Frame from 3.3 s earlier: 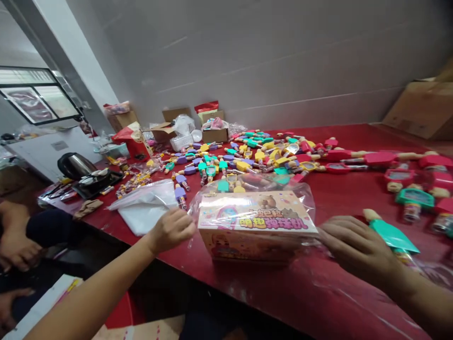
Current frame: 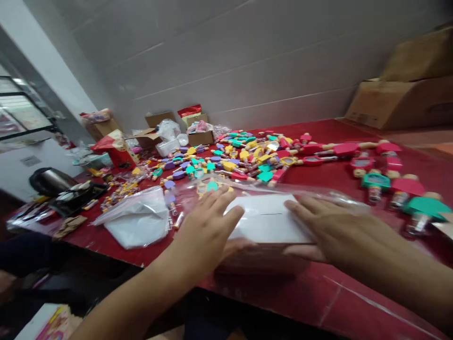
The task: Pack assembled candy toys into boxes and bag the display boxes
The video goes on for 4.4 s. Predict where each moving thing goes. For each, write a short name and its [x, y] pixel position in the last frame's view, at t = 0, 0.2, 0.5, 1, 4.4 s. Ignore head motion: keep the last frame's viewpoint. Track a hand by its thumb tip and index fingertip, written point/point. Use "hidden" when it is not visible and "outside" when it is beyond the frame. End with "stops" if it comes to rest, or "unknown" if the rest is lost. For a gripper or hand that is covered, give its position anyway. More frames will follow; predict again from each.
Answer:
filled printed candy display box: [263, 231] [261, 231] [251, 231] [241, 232] [246, 225]
clear plastic bag: [263, 203] [261, 205] [256, 206] [246, 204] [255, 218]
left hand: [247, 237]/[238, 219] [250, 230]/[234, 211] [236, 228]/[224, 232] [172, 187]/[151, 179] [222, 264]/[223, 265]

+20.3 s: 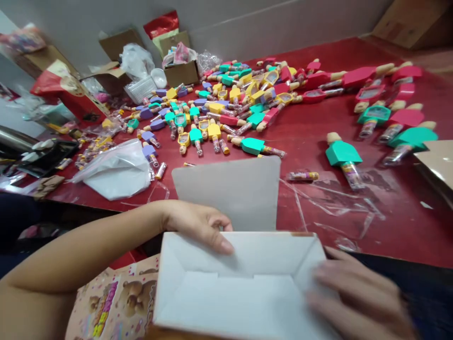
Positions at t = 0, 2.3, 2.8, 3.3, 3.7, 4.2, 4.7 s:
empty printed display box with white lid: [237, 269] [218, 154] [236, 146] stops
brown cardboard insert: [439, 165] outside [332, 112] [245, 174] [245, 165] [228, 112] [250, 212]
left hand: [237, 265]/[229, 249] [238, 212]/[242, 202] [299, 167]/[306, 161] [245, 174]/[244, 169] [214, 163]/[190, 148] [174, 97]/[192, 103] [194, 213]/[202, 198]
right hand: [310, 294]/[296, 274] outside unknown

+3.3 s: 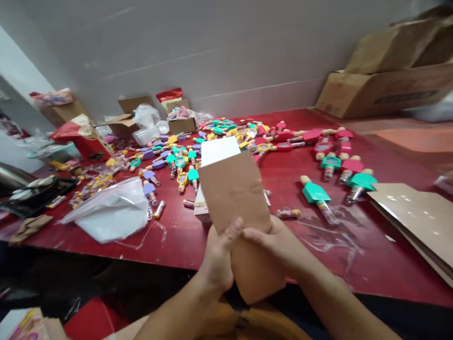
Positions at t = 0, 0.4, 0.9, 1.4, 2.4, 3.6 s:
empty printed display box with white lid: [216, 179] [216, 179] [216, 179] [216, 179] [216, 179] [250, 189]
brown cardboard insert: [241, 217] [240, 210] [225, 167] [248, 253] [245, 235] [251, 236]
left hand: [241, 220]/[240, 213] [217, 211]/[198, 197] [188, 160]/[198, 159] [197, 256]/[205, 240] [231, 232]/[227, 227] [162, 194]/[157, 192]
right hand: [240, 229]/[234, 218] [259, 223]/[271, 205] [261, 144]/[260, 141] [285, 238]/[272, 226] [261, 232]/[255, 232] [256, 228]/[253, 223]

